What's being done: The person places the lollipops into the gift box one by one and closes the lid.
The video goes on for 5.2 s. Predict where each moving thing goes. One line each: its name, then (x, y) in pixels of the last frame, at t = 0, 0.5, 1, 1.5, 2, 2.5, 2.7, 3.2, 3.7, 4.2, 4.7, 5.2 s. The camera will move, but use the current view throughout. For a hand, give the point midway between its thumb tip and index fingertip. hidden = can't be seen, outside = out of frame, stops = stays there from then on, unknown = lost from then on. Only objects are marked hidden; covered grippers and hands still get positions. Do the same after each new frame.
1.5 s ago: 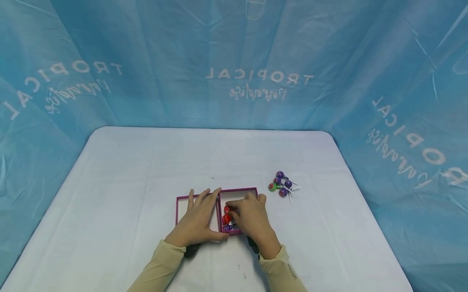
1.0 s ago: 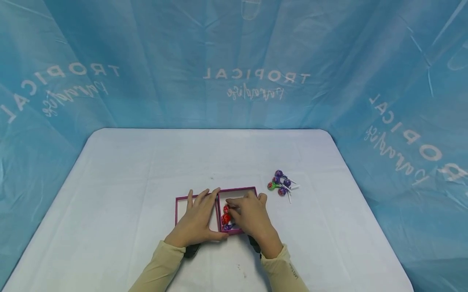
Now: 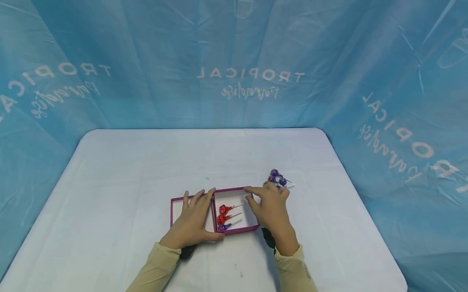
right hand: (245, 194) (252, 192) (272, 185) (277, 188) (278, 189) (278, 189) (279, 189) (283, 190) (282, 190) (281, 191) (278, 191) (270, 188)

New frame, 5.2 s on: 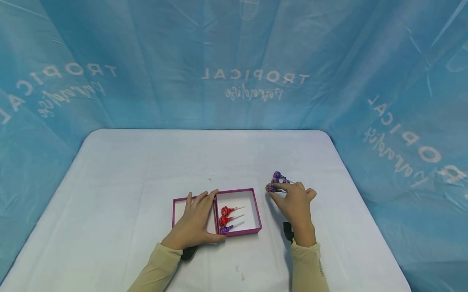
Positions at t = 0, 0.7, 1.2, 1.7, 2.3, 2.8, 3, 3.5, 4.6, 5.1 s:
purple lollipop: (273, 188) (259, 188) (245, 193) (232, 198) (231, 200) (230, 202) stops
right hand: (273, 190) (260, 190) (244, 196) (233, 200) (232, 201) (231, 202) (231, 203) (231, 204) (231, 203) (239, 193)

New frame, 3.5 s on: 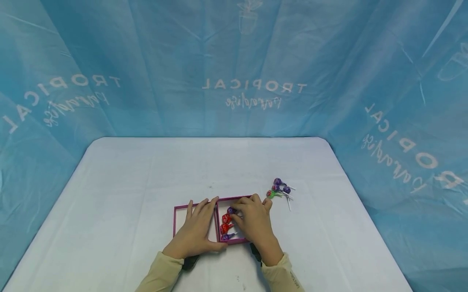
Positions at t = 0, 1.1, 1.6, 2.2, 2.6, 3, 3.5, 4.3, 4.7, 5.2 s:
right hand: (231, 212) (231, 211) (240, 200) (267, 194) (270, 194) stops

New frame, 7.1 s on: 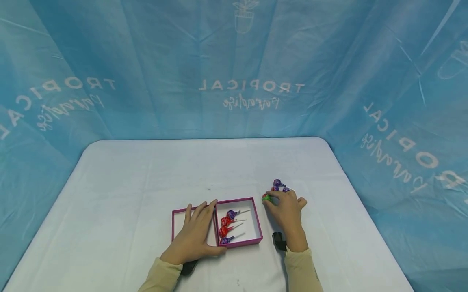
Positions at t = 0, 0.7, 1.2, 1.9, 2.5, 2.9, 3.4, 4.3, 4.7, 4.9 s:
green and red lollipop: (266, 197) (263, 199) (262, 197) (258, 200) (252, 203) (240, 212) (230, 222) (230, 229) stops
right hand: (266, 198) (265, 200) (263, 199) (258, 201) (253, 205) (240, 214) (228, 223) (228, 229) stops

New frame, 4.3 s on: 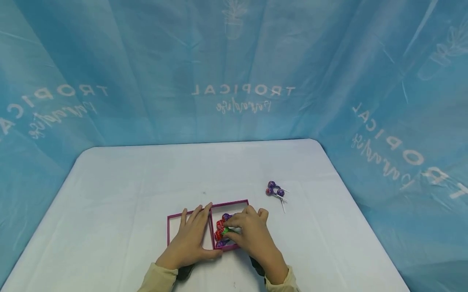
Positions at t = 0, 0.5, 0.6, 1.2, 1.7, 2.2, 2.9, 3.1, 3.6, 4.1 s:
right hand: (224, 232) (224, 234) (225, 235) (226, 235) (227, 236) (229, 227) (253, 198) (258, 193) (268, 190) (269, 188)

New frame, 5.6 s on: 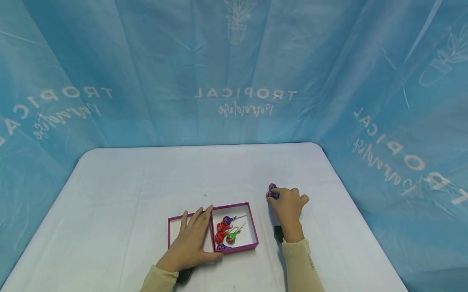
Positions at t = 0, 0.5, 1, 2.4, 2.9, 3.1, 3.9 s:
purple lollipop: (270, 194) (267, 192) (260, 192) (238, 209) (230, 219) (231, 221) (228, 225)
right hand: (272, 194) (268, 193) (260, 193) (238, 211) (231, 222) (232, 224) (229, 227)

